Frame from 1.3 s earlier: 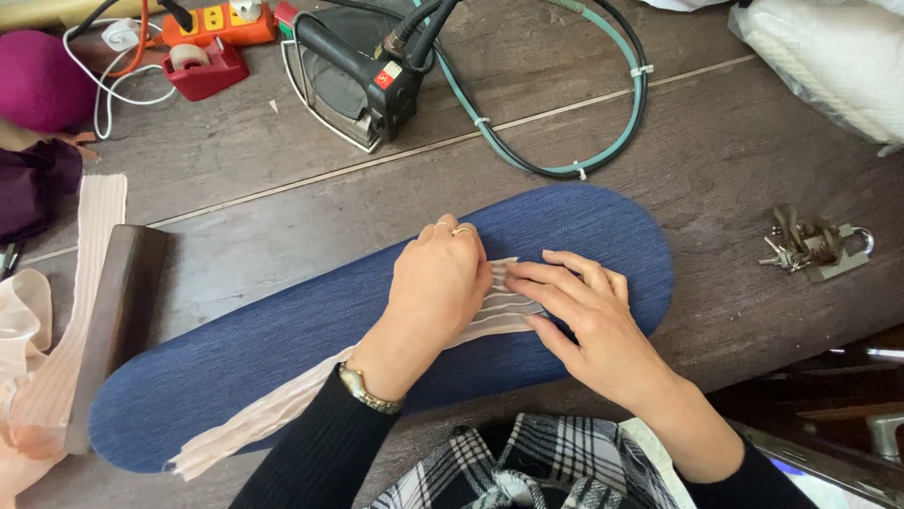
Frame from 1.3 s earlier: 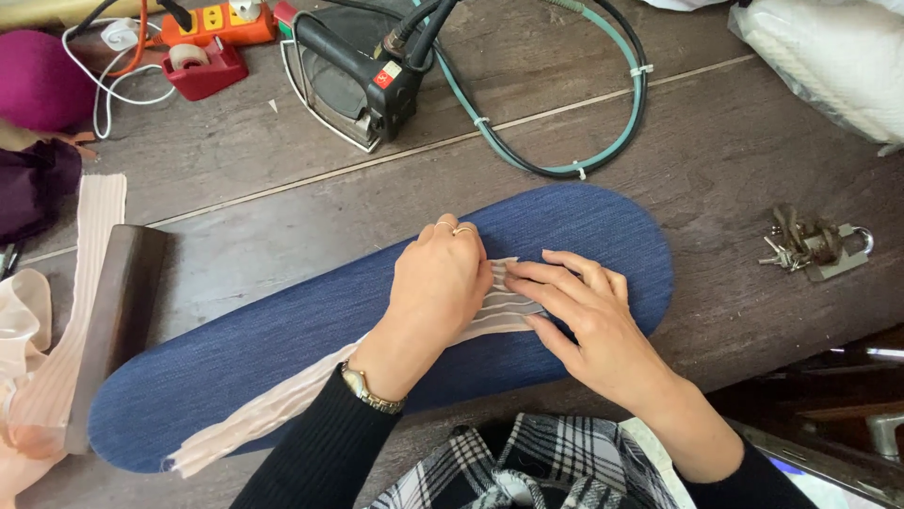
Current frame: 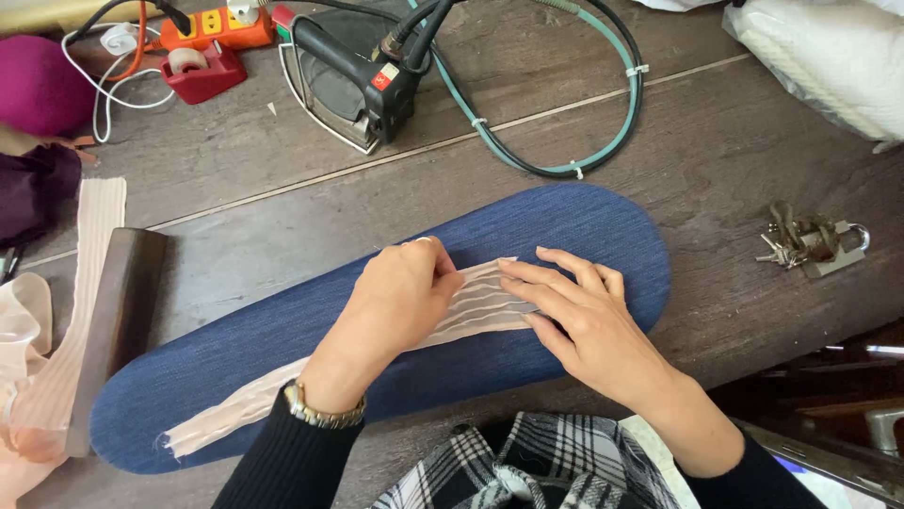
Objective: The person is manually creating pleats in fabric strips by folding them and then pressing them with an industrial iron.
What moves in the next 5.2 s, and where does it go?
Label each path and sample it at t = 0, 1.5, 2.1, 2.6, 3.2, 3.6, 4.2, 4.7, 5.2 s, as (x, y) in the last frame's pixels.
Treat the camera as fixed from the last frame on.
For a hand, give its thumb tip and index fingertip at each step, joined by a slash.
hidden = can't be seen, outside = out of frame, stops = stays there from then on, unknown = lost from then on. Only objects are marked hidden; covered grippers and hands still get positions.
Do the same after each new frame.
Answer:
pale pink pleated fabric strip: (353, 346) (349, 344) (342, 345) (326, 348) stops
industrial steam iron: (349, 81) (349, 81) (349, 81) (349, 81) (352, 88) (568, 155) (650, 288) (629, 298) (611, 281)
left hand: (452, 277)/(446, 285) (483, 305)/(490, 266) (502, 320)/(504, 265) (500, 279)/(492, 259) (482, 285)/(481, 273) (489, 329)/(491, 273) (492, 326)/(493, 272) (488, 326)/(491, 274) (450, 326)/(459, 285)
right hand: (531, 316)/(501, 289) (531, 316)/(503, 283) (529, 312)/(516, 264) (377, 81)/(375, 59) (290, 53)/(327, 59) (508, 60)/(562, 116) (644, 251)/(686, 277) (616, 275)/(650, 289) (602, 276)/(626, 256)

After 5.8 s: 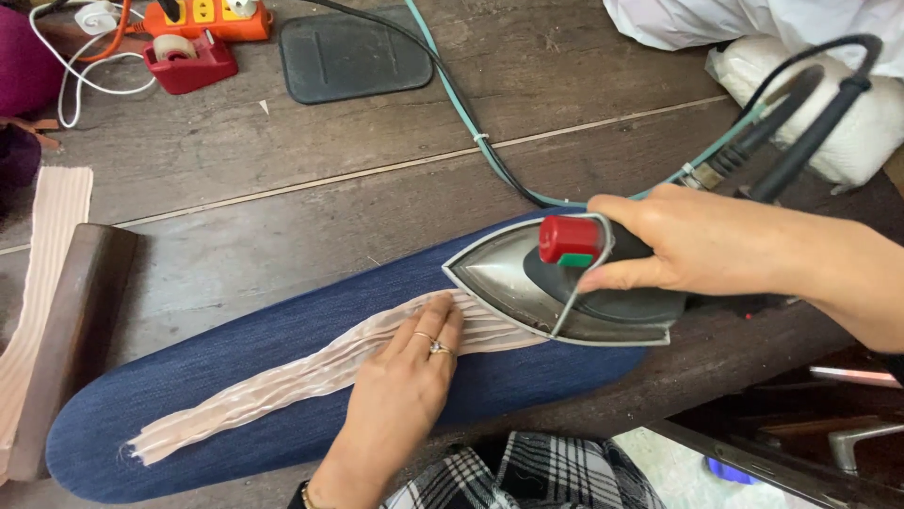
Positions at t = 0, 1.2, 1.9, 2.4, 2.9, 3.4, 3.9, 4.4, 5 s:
pale pink pleated fabric strip: (332, 368) (332, 368) (332, 368) (332, 368) (332, 368) (332, 368) (332, 368) (346, 357) (354, 357)
industrial steam iron: (579, 280) (573, 278) (572, 278) (572, 279) (574, 278) (572, 269) (574, 288) (586, 318) (577, 325)
left hand: (445, 346)/(457, 308) (508, 379)/(515, 354) (535, 369)/(513, 328) (517, 378)/(531, 337) (537, 376)/(519, 331) (526, 376)/(531, 334) (530, 384)/(522, 352) (394, 334)/(388, 334) (413, 318)/(400, 316)
right hand: (583, 290)/(603, 243) (570, 285)/(600, 239) (569, 282)/(602, 241) (568, 282)/(590, 234) (567, 279)/(592, 233) (569, 271)/(578, 203) (565, 285)/(607, 249) (560, 309)/(607, 291) (556, 317)/(612, 304)

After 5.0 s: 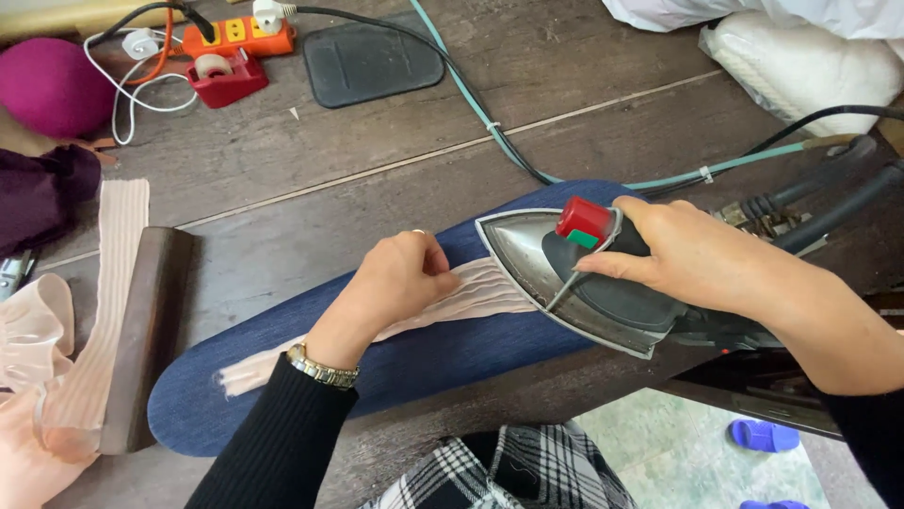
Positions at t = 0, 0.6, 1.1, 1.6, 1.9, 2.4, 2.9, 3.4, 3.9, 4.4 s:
pale pink pleated fabric strip: (403, 320) (380, 315) (384, 298) (381, 310) (386, 307) (392, 315) (404, 309) (402, 316) (405, 311) (404, 305)
industrial steam iron: (596, 276) (596, 275) (595, 275) (592, 276) (585, 274) (583, 273) (601, 273) (597, 270) (597, 270) (580, 258)
left hand: (452, 282)/(441, 281) (407, 288)/(363, 316) (376, 296)/(348, 304) (349, 305)/(336, 309) (329, 305)/(314, 290) (434, 283)/(426, 287) (455, 267)/(432, 276) (440, 283)/(437, 295) (420, 280)/(417, 291) (407, 277)/(387, 289)
right hand: (579, 265)/(626, 252) (579, 265)/(613, 252) (579, 264)/(618, 252) (577, 266)/(621, 251) (572, 268)/(616, 249) (571, 269)/(613, 250) (593, 274)/(626, 239) (592, 274)/(625, 242) (591, 274)/(630, 248) (584, 272)/(604, 217)

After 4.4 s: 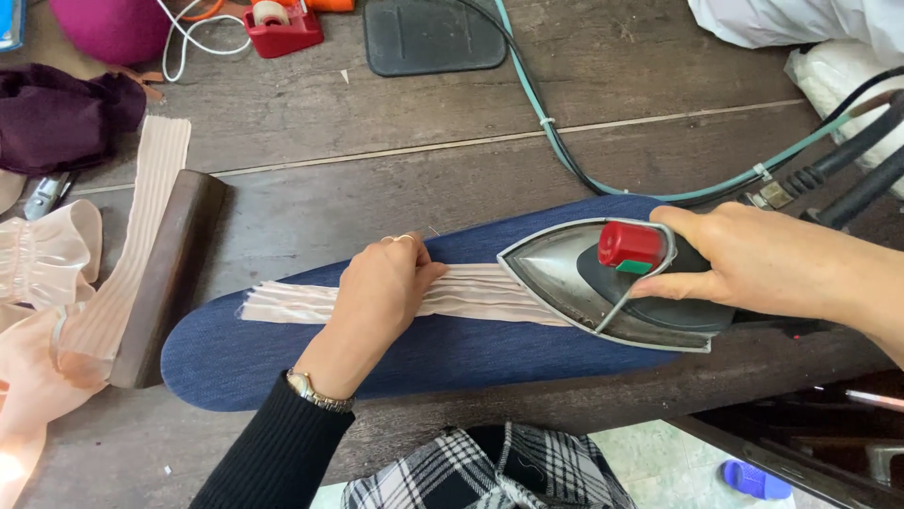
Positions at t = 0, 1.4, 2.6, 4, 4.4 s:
pale pink pleated fabric strip: (431, 294) (408, 291) (416, 293) (417, 285) (417, 285)
industrial steam iron: (631, 283) (541, 254) (529, 239) (433, 66) (429, 76)
left hand: (441, 268)/(419, 276) (339, 272)/(343, 279) (281, 283)/(311, 275) (274, 278)/(288, 269) (282, 272)/(284, 250)
right hand: (636, 299)/(665, 243) (531, 269)/(542, 196) (504, 254)/(529, 200) (382, 34)/(428, 44) (461, 82)/(468, 79)

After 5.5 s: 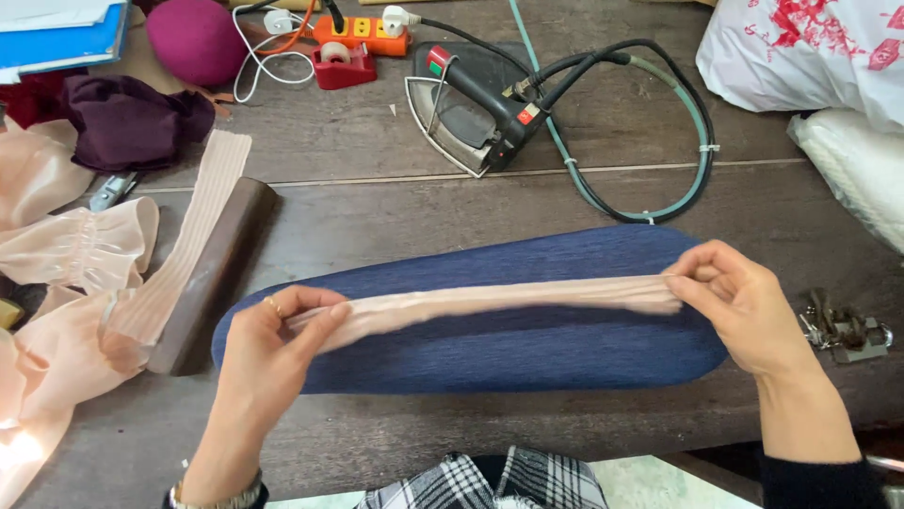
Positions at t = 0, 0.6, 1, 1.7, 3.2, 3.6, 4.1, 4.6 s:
pale pink pleated fabric strip: (480, 298) (516, 300) (510, 299) (512, 297) (518, 303) (512, 304) stops
left hand: (343, 309)/(346, 315) (400, 287)/(380, 302) (380, 292)/(368, 288) (359, 320)/(366, 321) (376, 335)/(375, 322) (377, 331)/(366, 328) stops
right hand: (670, 282)/(674, 281) (668, 273)/(671, 268) (712, 301)/(705, 289) (681, 299)/(688, 307) (675, 301)/(678, 300) stops

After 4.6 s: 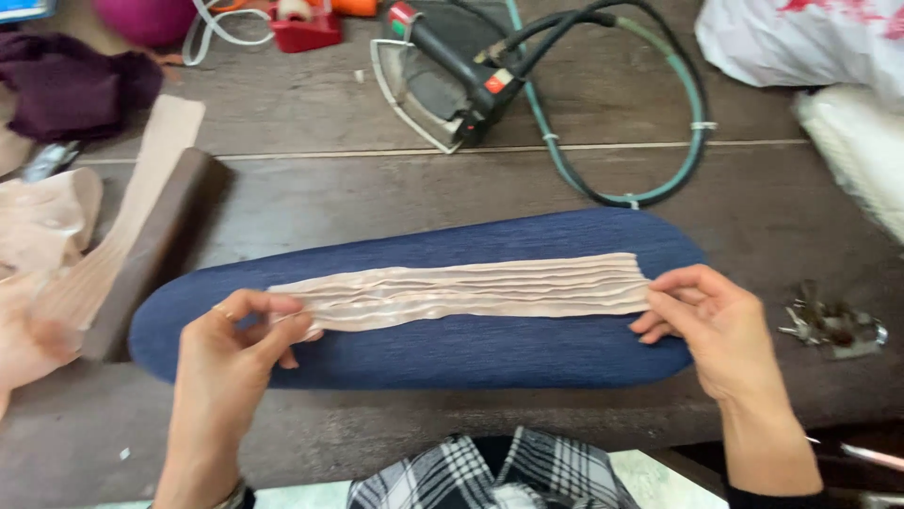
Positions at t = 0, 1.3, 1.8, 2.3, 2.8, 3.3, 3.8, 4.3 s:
left hand: (309, 318)/(298, 314) (304, 328)/(315, 311) (303, 333)/(310, 317) (310, 339)/(320, 326) (297, 325)/(312, 301) (293, 323)/(300, 307) (308, 329)/(324, 324) (403, 386)/(384, 318)
right hand: (645, 296)/(650, 291) (651, 308)/(644, 293) (654, 306)/(644, 290) (651, 309)/(639, 293) (646, 317)/(624, 300) (642, 322)/(625, 307) (645, 321)/(635, 306) (643, 316)/(640, 308)

